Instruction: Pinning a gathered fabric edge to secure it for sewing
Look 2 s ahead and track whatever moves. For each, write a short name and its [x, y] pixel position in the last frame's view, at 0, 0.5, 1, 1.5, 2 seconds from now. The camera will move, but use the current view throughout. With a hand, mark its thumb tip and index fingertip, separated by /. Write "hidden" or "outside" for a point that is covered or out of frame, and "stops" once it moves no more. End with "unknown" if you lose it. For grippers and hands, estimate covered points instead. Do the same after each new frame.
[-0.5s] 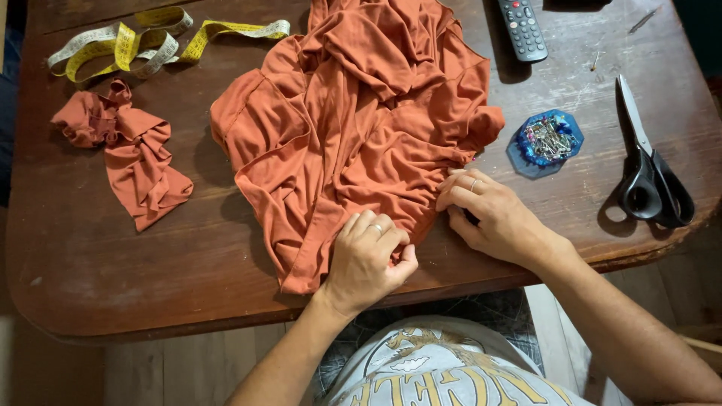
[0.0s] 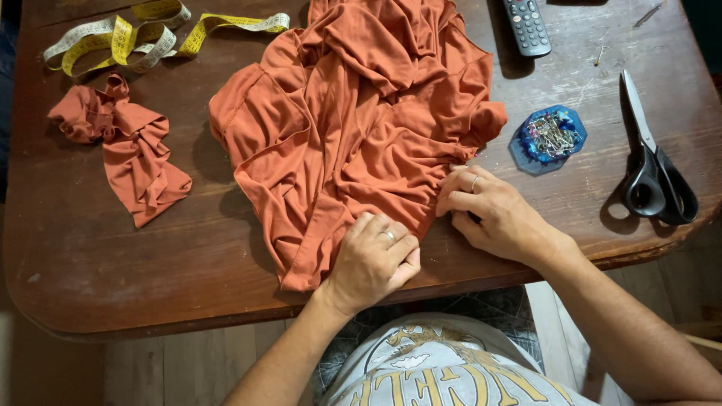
right hand: [452, 209]/[439, 212] [446, 216]/[436, 219] [435, 219]/[435, 212] [440, 212]/[439, 209] [421, 224]/[434, 216]

